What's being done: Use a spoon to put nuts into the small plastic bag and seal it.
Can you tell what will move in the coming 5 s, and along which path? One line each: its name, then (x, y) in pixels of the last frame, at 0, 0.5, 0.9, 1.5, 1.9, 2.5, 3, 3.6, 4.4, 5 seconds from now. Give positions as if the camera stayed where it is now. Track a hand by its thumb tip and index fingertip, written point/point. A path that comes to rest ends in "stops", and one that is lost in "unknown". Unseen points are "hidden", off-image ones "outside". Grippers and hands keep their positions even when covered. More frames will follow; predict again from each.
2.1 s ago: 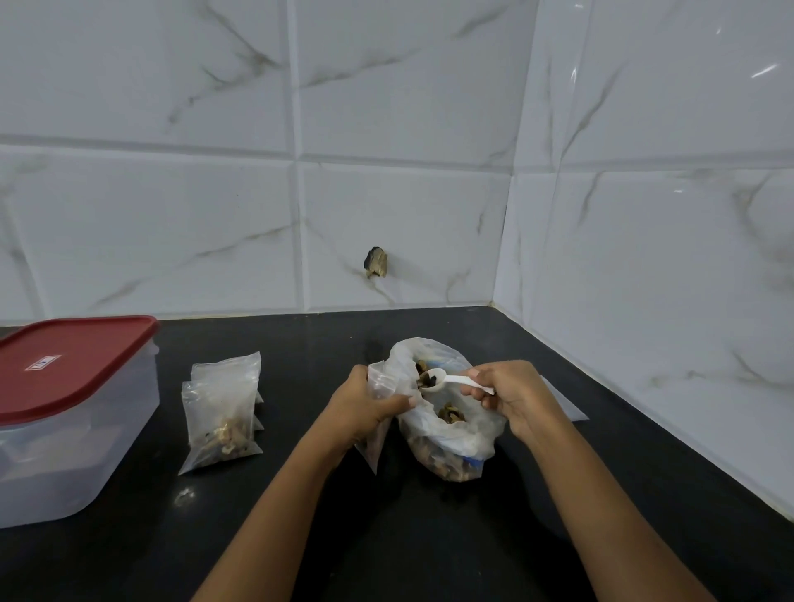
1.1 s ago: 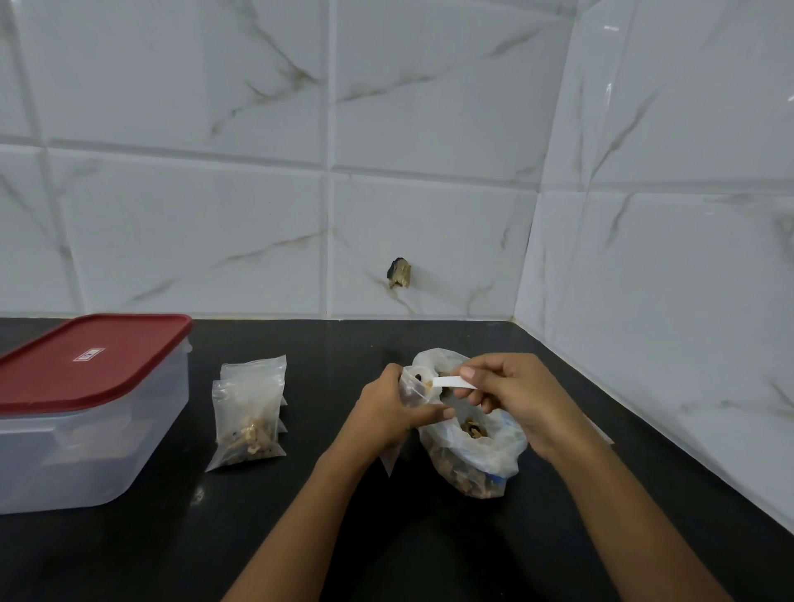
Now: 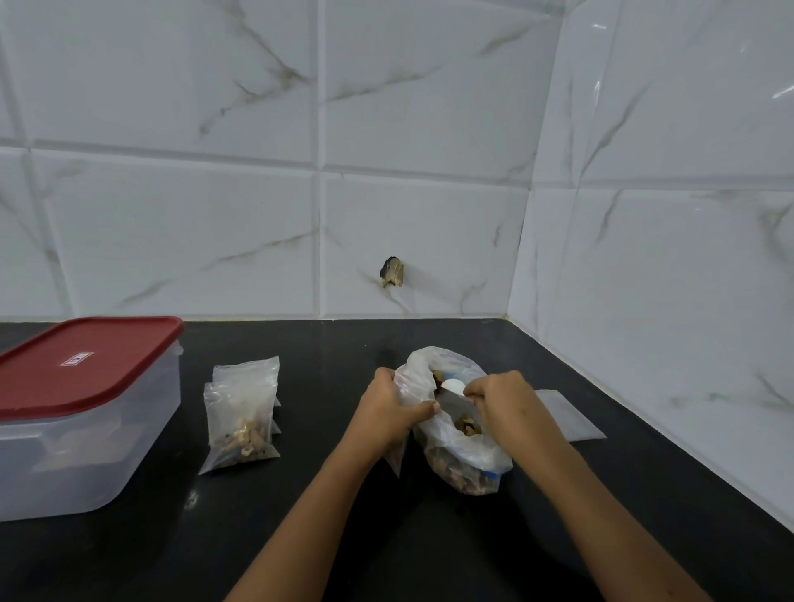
white plastic spoon: (459, 390) (464, 397) (480, 412) stops
small clear zip bag: (401, 432) (422, 436) (391, 397) (368, 397) (371, 395) (370, 395) (372, 397) (375, 397) (377, 401) (362, 388)
left hand: (438, 400)/(408, 375) (462, 399)/(423, 377) (420, 373)/(379, 359) (365, 370)/(353, 360) (367, 366)/(358, 361) (361, 364)/(360, 365) (365, 368)/(364, 371) (353, 365)/(357, 372) (364, 371)/(368, 374) (339, 366)/(342, 367)
right hand: (478, 395)/(465, 393) (475, 395)/(474, 393) (399, 371)/(398, 367) (391, 362)/(396, 340) (393, 357)/(399, 332) (395, 364)/(399, 342) (387, 364)/(392, 339) (382, 366)/(387, 345) (383, 375)/(380, 357) (390, 359)/(396, 349)

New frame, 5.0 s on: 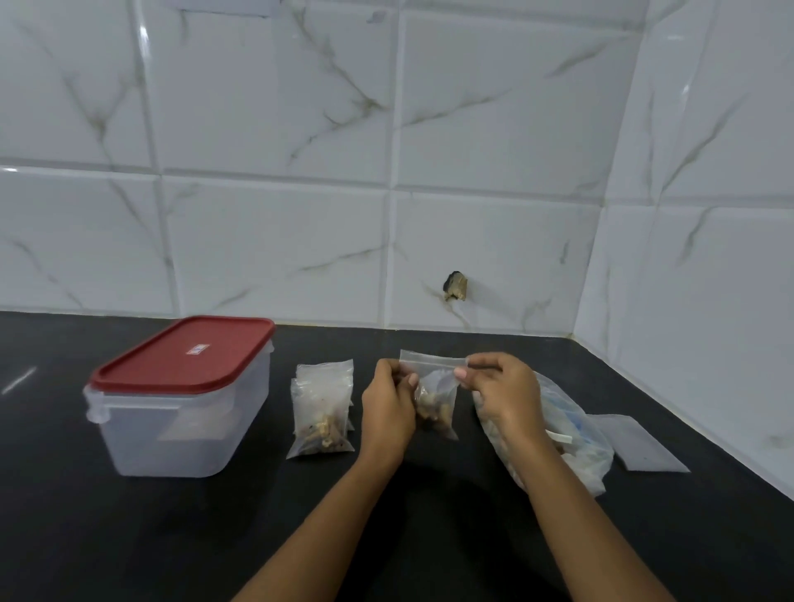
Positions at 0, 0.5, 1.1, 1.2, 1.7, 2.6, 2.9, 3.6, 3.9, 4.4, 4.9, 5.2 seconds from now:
small clear zip bag: (431, 395) (340, 423) (324, 417) (325, 416) (330, 415) (321, 426) stops
small clear zip bag: (638, 443) (638, 443) (638, 443) (638, 443) (638, 443) (638, 443) (638, 443) (666, 431) (636, 377) (469, 398) (481, 399) (481, 403)
left hand: (409, 372)/(411, 373) (309, 395)/(303, 386) (305, 383)/(303, 376) (308, 380)/(306, 373) (313, 378)/(308, 370) (513, 352)/(487, 317) (625, 388)/(602, 350) (656, 432)/(629, 389) (608, 350)/(597, 318) (452, 364)/(465, 340) (509, 422)/(485, 346) (516, 423)/(492, 361)
right hand: (456, 369)/(462, 360) (366, 386)/(360, 390) (342, 378)/(340, 383) (343, 375)/(341, 378) (345, 372)/(342, 378) (561, 339)/(561, 313) (656, 382)/(649, 361) (675, 434)/(671, 408) (644, 379)/(658, 348) (483, 361)/(485, 354) (490, 378)/(494, 376) (499, 372)/(490, 373)

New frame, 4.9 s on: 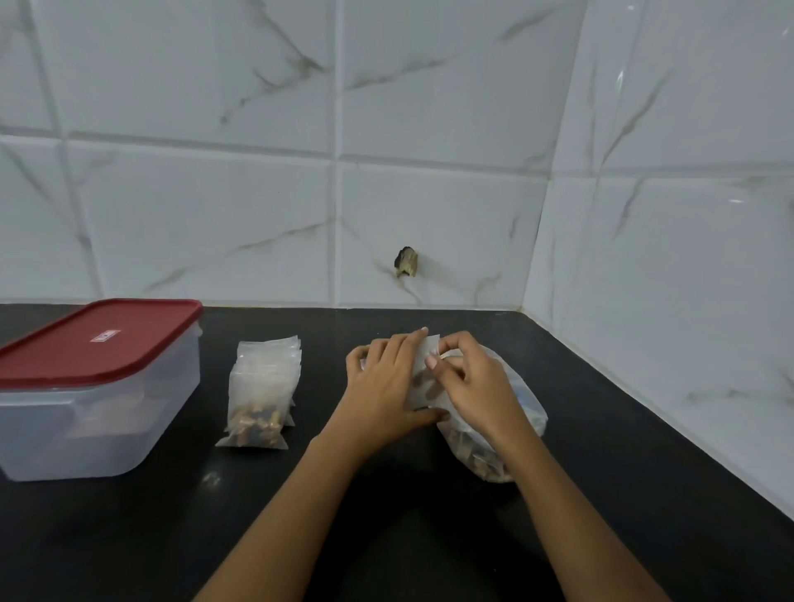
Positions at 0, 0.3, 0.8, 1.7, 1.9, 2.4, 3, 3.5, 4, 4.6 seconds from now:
white plastic spoon: hidden hidden hidden (478, 396) (479, 386) (491, 397) (497, 407) (504, 414) (509, 420) (517, 400)
small clear zip bag: (422, 375) (421, 379) (423, 383) (424, 403) (436, 413) (418, 428) (421, 434) (431, 437) (438, 440) (414, 415)
left hand: (449, 395)/(426, 321) (453, 397)/(433, 336) (453, 392)/(433, 332) (464, 395)/(443, 354) (482, 411)/(465, 370) (463, 409)/(449, 378) (464, 404)/(451, 385) (471, 404)/(461, 382) (474, 403)/(461, 374) (458, 406)/(441, 354)
right hand: (430, 353)/(434, 351) (438, 346)/(430, 348) (428, 352)/(422, 332) (496, 406)/(488, 403) (500, 397)/(497, 401) (510, 393)/(500, 389) (513, 394)/(503, 394) (530, 399)/(516, 408) (534, 425)/(520, 422) (552, 409)/(531, 403)

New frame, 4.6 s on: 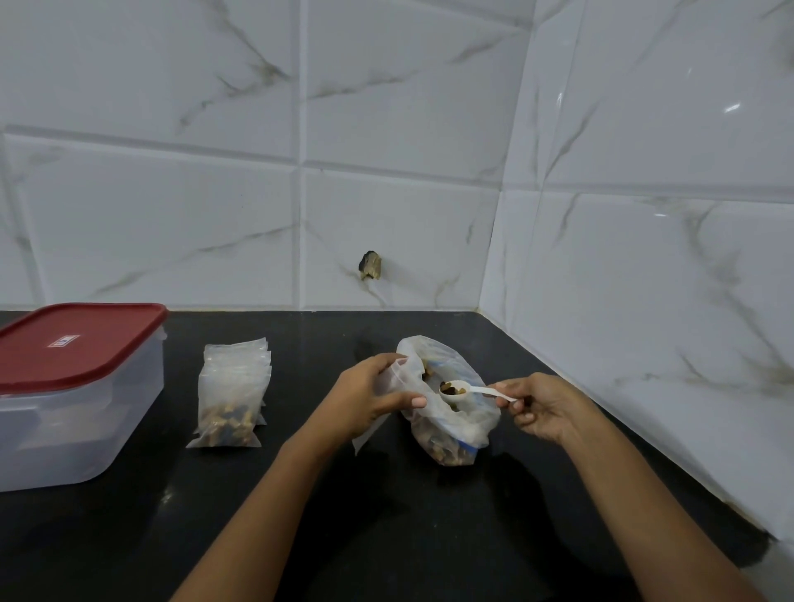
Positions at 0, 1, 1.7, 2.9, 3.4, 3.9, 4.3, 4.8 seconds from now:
white plastic spoon: (474, 390) (407, 381) (445, 354) (459, 402) (468, 393) (458, 358) (423, 380) (405, 378)
small clear zip bag: (382, 407) (377, 403) (380, 403) (406, 428) (384, 413) (386, 401) (384, 406) (383, 411)
left hand: (422, 396)/(406, 351) (422, 401)/(400, 372) (423, 374)/(402, 352) (426, 407)/(412, 388) (430, 394)/(396, 366) (428, 397)/(403, 360) (429, 400)/(404, 369) (427, 391)/(403, 359)
right hand: (504, 396)/(487, 392) (420, 364)/(405, 370) (471, 346)/(455, 343) (473, 401)/(461, 404) (495, 401)/(478, 399) (486, 361)/(471, 363) (446, 376)/(435, 380) (428, 377)/(408, 372)

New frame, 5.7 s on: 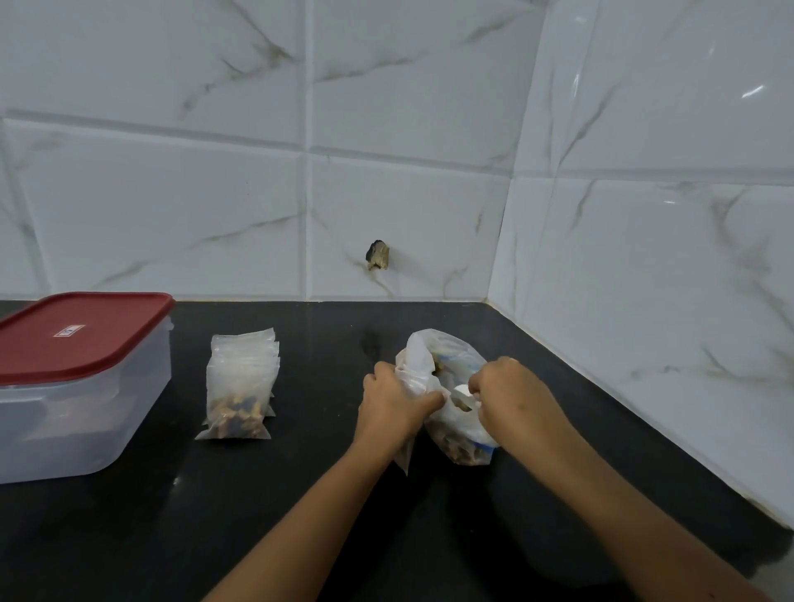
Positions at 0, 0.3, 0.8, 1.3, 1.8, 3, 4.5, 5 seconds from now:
white plastic spoon: (464, 391) (467, 401) (472, 402) (482, 400) (491, 380) (421, 368) (467, 370) (473, 382)
small clear zip bag: (407, 428) (416, 429) (423, 431) (424, 427) (403, 410) (400, 404) (421, 397) (350, 367)
left hand: (445, 390)/(399, 365) (436, 394)/(398, 379) (435, 394)/(407, 381) (443, 387)/(411, 370) (453, 388)/(417, 351) (446, 382)/(417, 349) (452, 370)/(413, 344) (381, 364)/(336, 325)
right hand: (479, 395)/(472, 387) (486, 380)/(470, 387) (487, 390)/(476, 398) (510, 407)/(491, 404) (522, 387)/(504, 383) (445, 364)/(422, 362) (471, 337)/(462, 330) (365, 349)/(359, 344)

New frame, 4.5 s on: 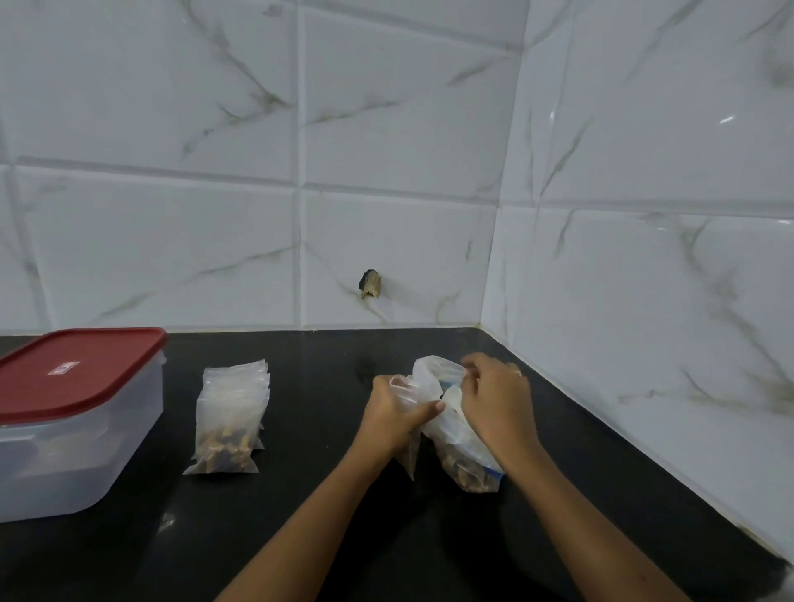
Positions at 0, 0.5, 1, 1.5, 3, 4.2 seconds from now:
small clear zip bag: (408, 426) (338, 396) (349, 403) (350, 405) (356, 406) (257, 438)
left hand: (438, 398)/(400, 373) (369, 393)/(326, 355) (342, 377)/(334, 372) (335, 378)/(337, 379) (335, 379)/(336, 383) (212, 402)/(223, 397)
right hand: (455, 365)/(447, 357) (352, 378)/(346, 374) (376, 370)/(379, 350) (370, 378)/(376, 354) (362, 380)/(372, 356) (264, 415)/(277, 397)

